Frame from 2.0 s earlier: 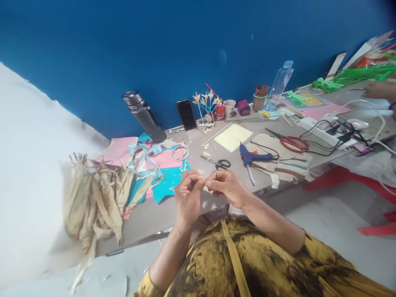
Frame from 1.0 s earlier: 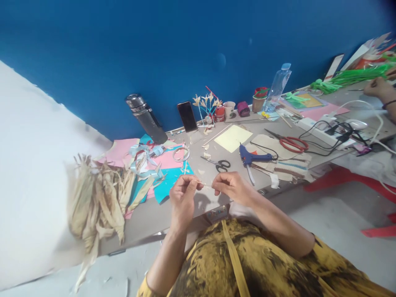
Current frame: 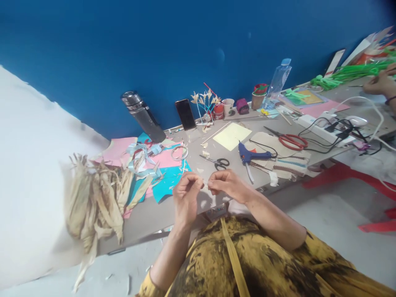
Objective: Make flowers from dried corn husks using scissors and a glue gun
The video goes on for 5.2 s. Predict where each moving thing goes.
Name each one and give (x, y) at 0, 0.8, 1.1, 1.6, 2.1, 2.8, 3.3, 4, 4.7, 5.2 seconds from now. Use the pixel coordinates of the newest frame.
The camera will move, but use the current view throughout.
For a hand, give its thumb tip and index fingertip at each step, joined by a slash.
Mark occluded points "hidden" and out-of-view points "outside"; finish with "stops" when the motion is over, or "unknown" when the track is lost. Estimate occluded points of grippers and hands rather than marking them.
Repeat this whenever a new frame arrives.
thin twisted corn husk strip: (205, 183) (210, 183) (210, 186) (214, 178) (208, 177) (212, 181) (220, 177) (214, 164) (188, 171) (185, 170)
left hand: (202, 180)/(202, 185) (205, 186)/(211, 179) (203, 187)/(210, 188) (186, 180)/(191, 172) (204, 178)/(204, 180) (213, 181)/(209, 181) (222, 181)/(219, 181) (215, 169)/(217, 172) (182, 163)/(182, 166) (186, 171)/(184, 174)
right hand: (206, 185)/(211, 193) (213, 185)/(215, 191) (215, 186)/(215, 193) (219, 179)/(217, 184) (210, 176)/(209, 176) (211, 180)/(211, 179) (220, 175)/(219, 175) (215, 166)/(215, 164) (194, 175)/(195, 178) (191, 173)/(192, 179)

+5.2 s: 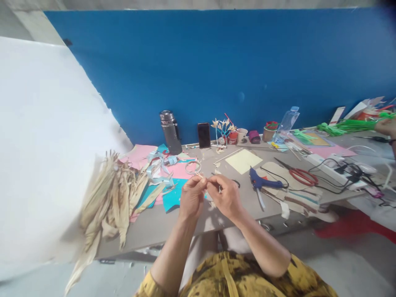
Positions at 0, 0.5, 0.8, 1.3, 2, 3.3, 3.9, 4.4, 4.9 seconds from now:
thin twisted corn husk strip: (205, 180) (210, 185) (211, 182) (214, 182) (211, 181) (194, 168) stops
small corn husk petal piece: hidden hidden hidden hidden hidden hidden hidden (217, 154) (201, 162)
left hand: (208, 180)/(204, 184) (209, 182)/(208, 186) (214, 183)/(214, 187) (216, 184)/(216, 187) (214, 184)/(211, 186) (196, 165)/(194, 169) (196, 165)/(194, 168) (196, 165)/(193, 168) (198, 166)/(197, 168)
right hand: (209, 184)/(209, 190) (218, 192)/(217, 196) (214, 182)/(213, 183) (214, 182)/(216, 185) (211, 182)/(212, 183) (215, 163)/(216, 162) (215, 163)/(217, 159) (215, 163)/(217, 160) (195, 158)/(204, 159)

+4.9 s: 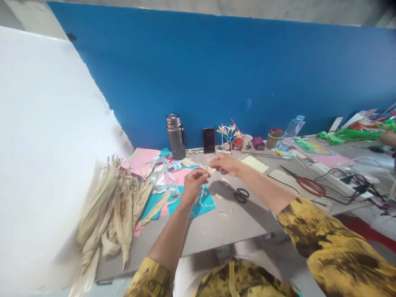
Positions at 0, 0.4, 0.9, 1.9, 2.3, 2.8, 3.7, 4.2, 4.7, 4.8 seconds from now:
thin twisted corn husk strip: (205, 176) (204, 176) (205, 175) (183, 168) (180, 168) (203, 177) (206, 179) stops
small corn husk petal piece: (211, 169) (208, 167) (208, 169) (183, 164) (180, 164) (205, 168) stops
left hand: (209, 174)/(207, 176) (206, 172)/(203, 174) (206, 172)/(205, 174) (183, 166)/(178, 167) (181, 165)/(175, 167) (203, 173)/(201, 173) (208, 175)/(205, 173) stops
right hand: (205, 165)/(214, 166) (204, 159)/(210, 164) (209, 169)/(213, 173) (199, 186)/(198, 187) (186, 197)/(188, 194) (207, 166)/(209, 171) (209, 169)/(211, 172) stops

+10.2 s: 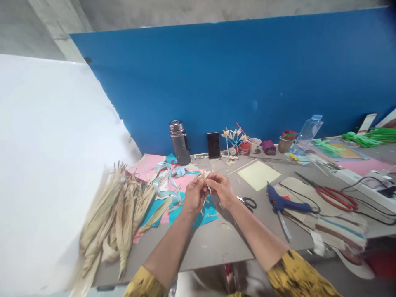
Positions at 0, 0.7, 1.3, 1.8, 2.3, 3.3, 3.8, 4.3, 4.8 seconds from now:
thin twisted corn husk strip: (206, 186) (210, 185) (205, 184) (200, 187) (208, 188) (214, 193) (204, 186) (208, 185) (209, 187)
small corn husk petal piece: (205, 175) (210, 174) (205, 175) (200, 177) (213, 179) (217, 189) (207, 176) (210, 176) (213, 177)
left hand: (206, 178)/(206, 183) (211, 181)/(212, 183) (205, 178)/(204, 181) (203, 177)/(200, 182) (212, 183)/(209, 185) (218, 193)/(216, 193) (208, 181)/(205, 182) (211, 182)/(206, 182) (214, 185)/(209, 185)
right hand: (205, 180)/(208, 182) (208, 178)/(211, 181) (206, 180)/(208, 182) (201, 195)/(203, 201) (219, 176)/(221, 184) (217, 188)/(220, 191) (232, 215)/(237, 222) (288, 206)/(279, 198) (291, 206)/(281, 194)

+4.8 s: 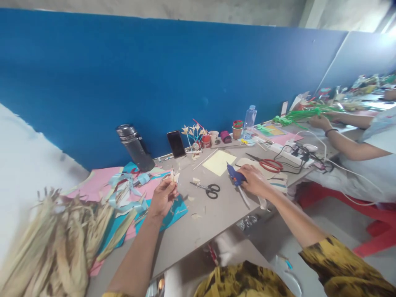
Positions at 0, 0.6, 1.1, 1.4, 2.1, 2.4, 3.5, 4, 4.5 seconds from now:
blue hot glue gun: (236, 177) (234, 164) (206, 170) (205, 170) (205, 174) (205, 174) (205, 175) (227, 162) (226, 166)
thin twisted corn husk strip: (173, 186) (179, 186) (178, 185) (182, 185) (183, 186) (183, 186) (181, 185) (173, 184) (173, 183)
small corn husk petal piece: (174, 177) (183, 181) (182, 181) (186, 181) (186, 181) (186, 182) (184, 180) (175, 177) (174, 176)
left hand: (176, 183)/(173, 185) (181, 185)/(179, 188) (178, 185)/(180, 187) (180, 186)/(182, 188) (182, 186)/(183, 188) (183, 186)/(184, 189) (183, 185)/(182, 189) (176, 181)/(175, 186) (177, 182)/(175, 186)
right hand: (244, 181)/(236, 174) (239, 172)/(229, 174) (213, 174)/(211, 178) (210, 174)/(209, 179) (209, 179)/(210, 183) unknown

